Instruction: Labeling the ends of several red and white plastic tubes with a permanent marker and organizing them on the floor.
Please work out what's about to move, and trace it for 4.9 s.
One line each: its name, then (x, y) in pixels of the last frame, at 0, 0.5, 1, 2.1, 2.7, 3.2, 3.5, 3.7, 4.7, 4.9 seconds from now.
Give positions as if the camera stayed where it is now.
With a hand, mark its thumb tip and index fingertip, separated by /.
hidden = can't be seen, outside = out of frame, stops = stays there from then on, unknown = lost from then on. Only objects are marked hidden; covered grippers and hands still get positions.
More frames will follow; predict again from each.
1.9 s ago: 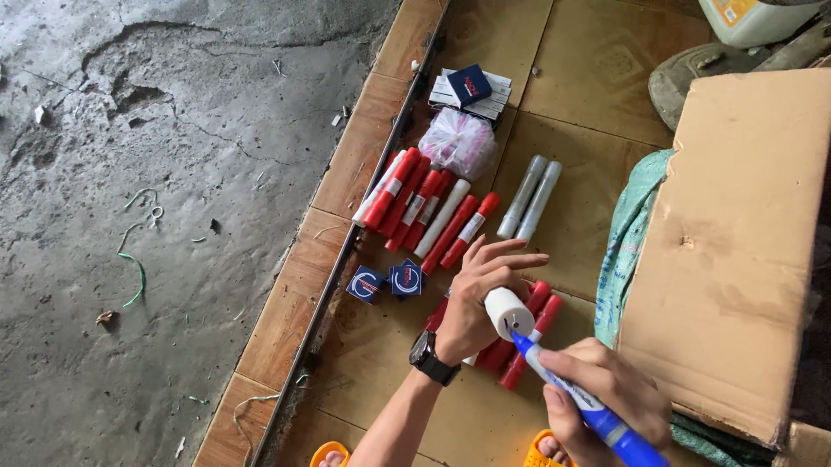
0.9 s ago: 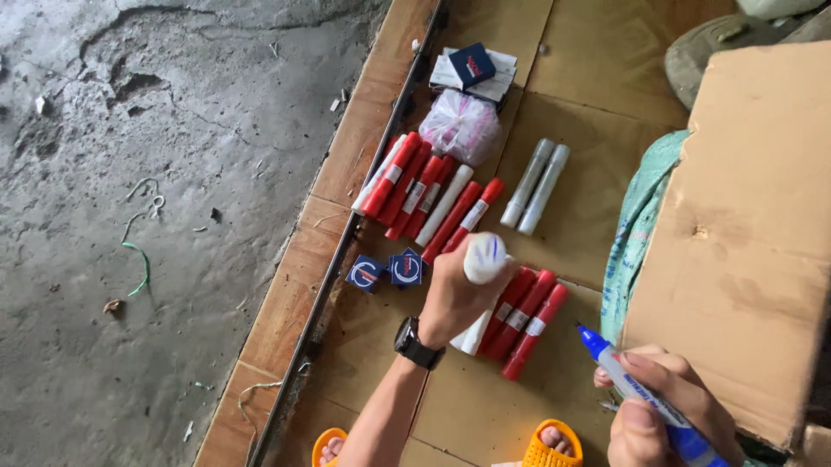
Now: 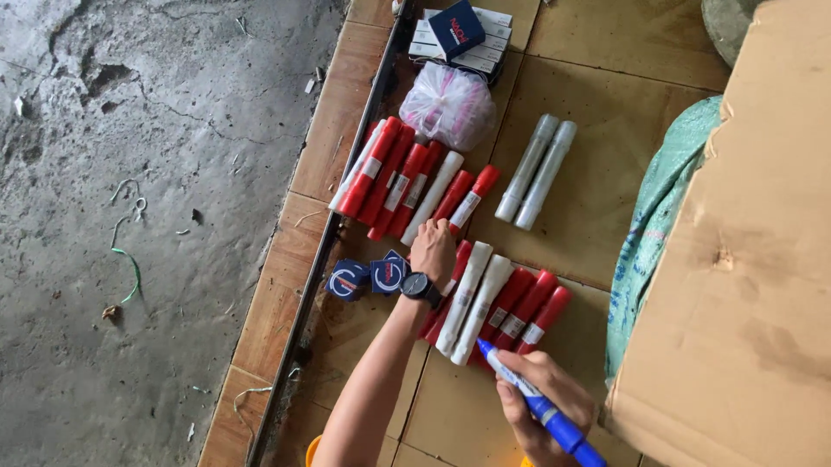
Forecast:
blue permanent marker: (540, 406) (524, 392) (628, 430) (727, 333) (556, 429) (555, 427) (539, 414) outside outside outside
red plastic tube: (470, 202) (468, 206) (449, 192) (531, 325) (483, 399) (481, 394) (459, 366) (449, 355) (442, 369) (442, 378)
left hand: (447, 236)/(444, 232) (451, 235)/(444, 224) (469, 255)/(449, 228) (529, 364)/(495, 336) (524, 395)/(532, 332) (519, 399)/(509, 332) (503, 363)/(504, 333) (443, 282)/(448, 309) (513, 375)/(486, 372) (514, 392)/(489, 389)
right hand: (504, 376)/(506, 351) (499, 378)/(500, 350) (580, 388)/(598, 380) (573, 304)/(712, 251) (478, 457)/(514, 384) (463, 422)/(520, 393) (468, 410)/(515, 369) (551, 441)/(605, 378) outside outside

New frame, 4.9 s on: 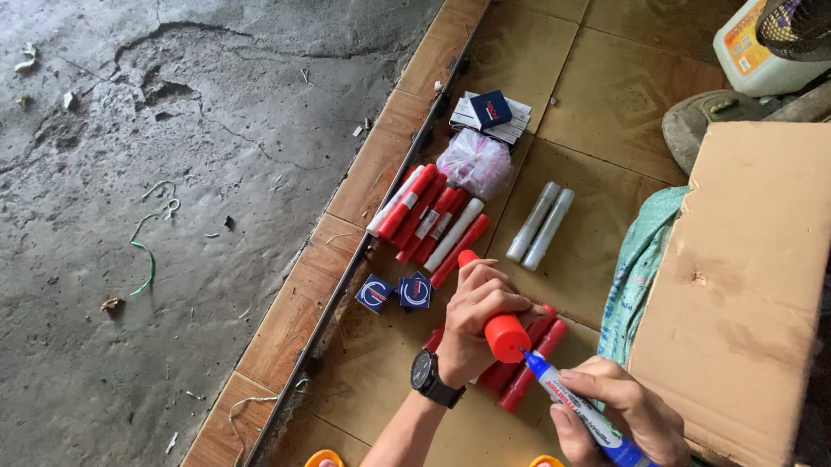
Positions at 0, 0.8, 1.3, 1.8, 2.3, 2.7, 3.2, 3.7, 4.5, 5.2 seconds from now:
blue permanent marker: (588, 414) (576, 413) (588, 413) (595, 408) (591, 418) (576, 415) (590, 412) (624, 407) (621, 395) (493, 383)
red plastic tube: (490, 306) (490, 308) (486, 307) (485, 305) (480, 301) (480, 299) (479, 300) (476, 298) (482, 294) (496, 199)
left hand: (542, 317)/(528, 308) (540, 324)/(528, 312) (539, 321)/(527, 310) (540, 319)/(526, 310) (535, 315)/(520, 305) (534, 314)/(518, 304) (535, 316)/(520, 303) (529, 313)/(517, 301) (532, 314)/(513, 297) (491, 210)/(485, 196)
right hand: (558, 398)/(570, 373) (547, 394)/(555, 370) (560, 393)/(567, 369) (565, 385)/(573, 366) (568, 396)/(575, 375) (546, 389)/(551, 369) (560, 388)/(564, 368) (582, 381)/(588, 364) (578, 387)/(569, 359) (484, 374)/(489, 363)

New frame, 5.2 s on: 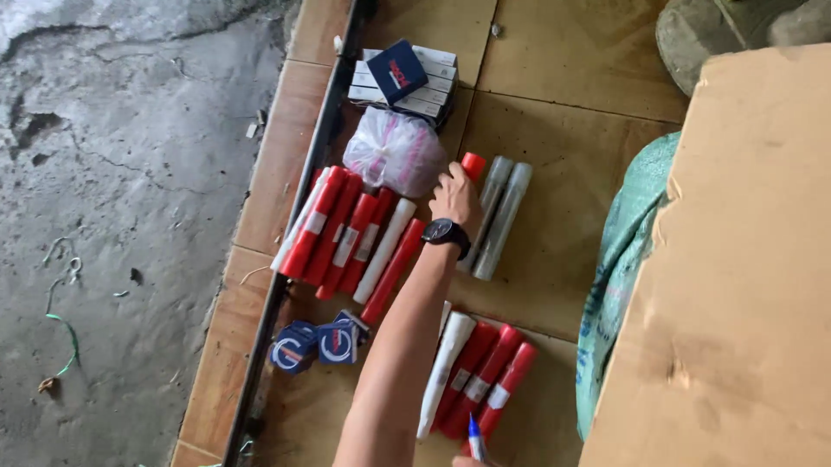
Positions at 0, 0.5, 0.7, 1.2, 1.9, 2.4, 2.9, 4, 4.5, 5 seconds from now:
blue permanent marker: (476, 442) (491, 418) (484, 430) outside outside outside outside outside outside outside
red plastic tube: (461, 195) (486, 206) stops
red plastic tube: (393, 271) (393, 271) (406, 254) (404, 355) outside outside outside outside outside outside
left hand: (469, 193)/(458, 175) (401, 249)/(390, 246) (401, 282)/(396, 272) (369, 297)/(434, 286) outside/(469, 430) outside (448, 454)/(440, 454) outside stops
right hand: (465, 429)/(470, 416) (467, 423)/(472, 410) (460, 432)/(461, 420) (477, 465)/(478, 461) outside outside outside outside outside outside

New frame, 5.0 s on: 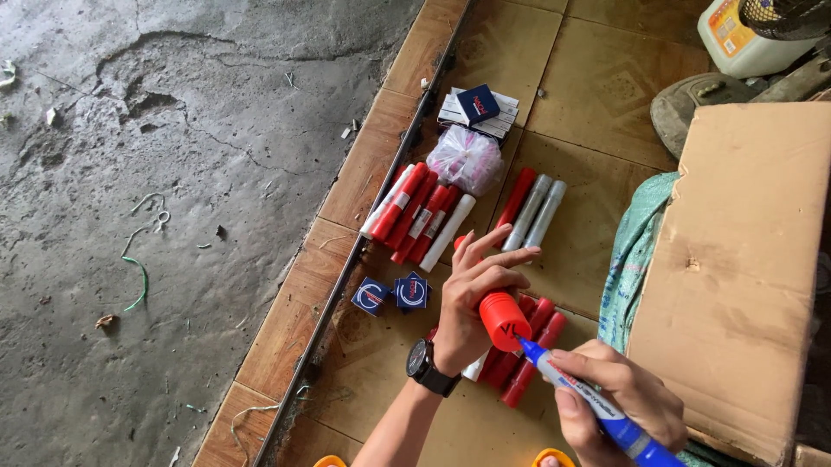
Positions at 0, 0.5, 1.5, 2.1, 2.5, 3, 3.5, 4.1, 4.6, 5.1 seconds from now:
blue permanent marker: (600, 405) (601, 408) (591, 405) (599, 403) (564, 370) (540, 349) (544, 334) (540, 341) (626, 221) (647, 245)
red plastic tube: (488, 292) (485, 291) (484, 291) (484, 292) (481, 283) (499, 209) (521, 199) stops
white plastic tube: (448, 232) (448, 232) (448, 232) (448, 232) (448, 232) (448, 232) (437, 228) (457, 241) (557, 278) (586, 276)
left hand: (527, 296)/(522, 290) (528, 294)/(521, 287) (528, 293)/(519, 285) (524, 293)/(517, 285) (514, 285)/(510, 279) (491, 226)/(486, 215) (473, 214)/(461, 203) (464, 254)/(461, 256) (546, 310)/(556, 285) (568, 346)/(556, 266)

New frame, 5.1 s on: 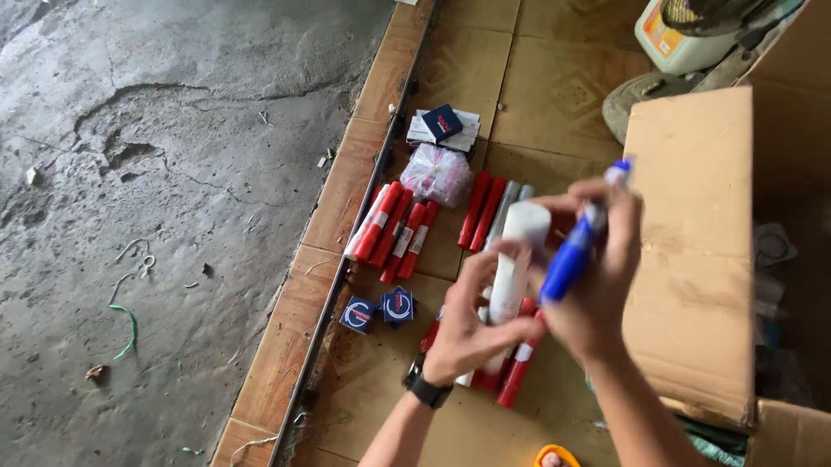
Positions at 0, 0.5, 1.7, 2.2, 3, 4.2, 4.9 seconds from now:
blue permanent marker: (584, 233) (615, 344) (563, 380) (572, 384) (524, 403) (507, 366) (579, 345)
white plastic tube: (514, 263) (478, 292) (485, 268) (481, 270) (426, 301) (428, 335) (428, 335)
red plastic tube: (418, 239) (418, 239) (418, 239) (418, 239) (418, 239) (431, 243) (465, 248)
left hand: (522, 333)/(519, 262) (515, 277)/(509, 280) (508, 288)/(498, 258) (504, 284)/(492, 259) (450, 283)/(433, 284) (432, 267)/(415, 263) (459, 245)/(490, 249)
right hand: (496, 247)/(561, 196) (561, 351)/(602, 270) (526, 351)/(535, 325) (532, 349)/(542, 327) (499, 378)/(500, 366) (481, 350)/(481, 342) (538, 318)/(539, 308)

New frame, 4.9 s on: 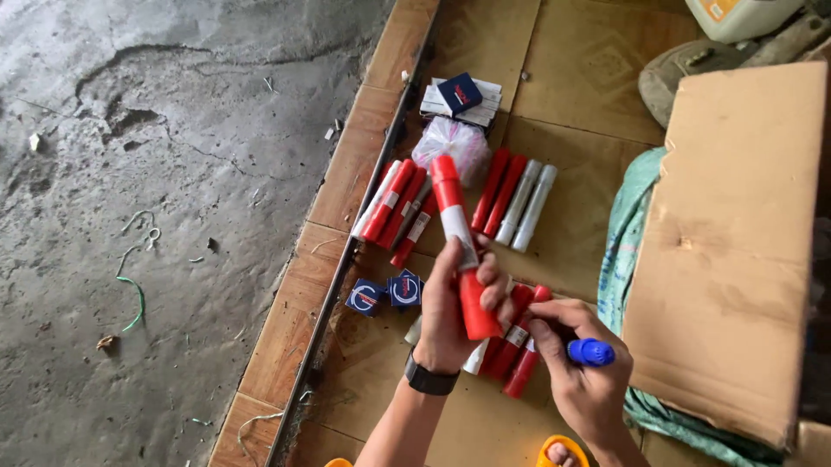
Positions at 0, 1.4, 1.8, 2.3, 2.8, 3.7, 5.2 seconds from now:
blue permanent marker: (582, 350) (546, 394) (537, 393) (538, 394) (553, 397) (545, 399) (566, 404)
red plastic tube: (462, 246) (434, 264) stops
left hand: (455, 242)/(489, 246) (419, 244)/(454, 253) (420, 245)/(457, 254) (420, 246)/(457, 253) (419, 246)/(456, 252) (419, 243)/(455, 249) (416, 242)/(448, 251)
right hand: (539, 320)/(540, 310) (508, 368)/(514, 329) (498, 369)/(501, 338) (495, 366)/(499, 335) (506, 368)/(510, 336) (506, 371)/(509, 341) (541, 381)/(539, 352)

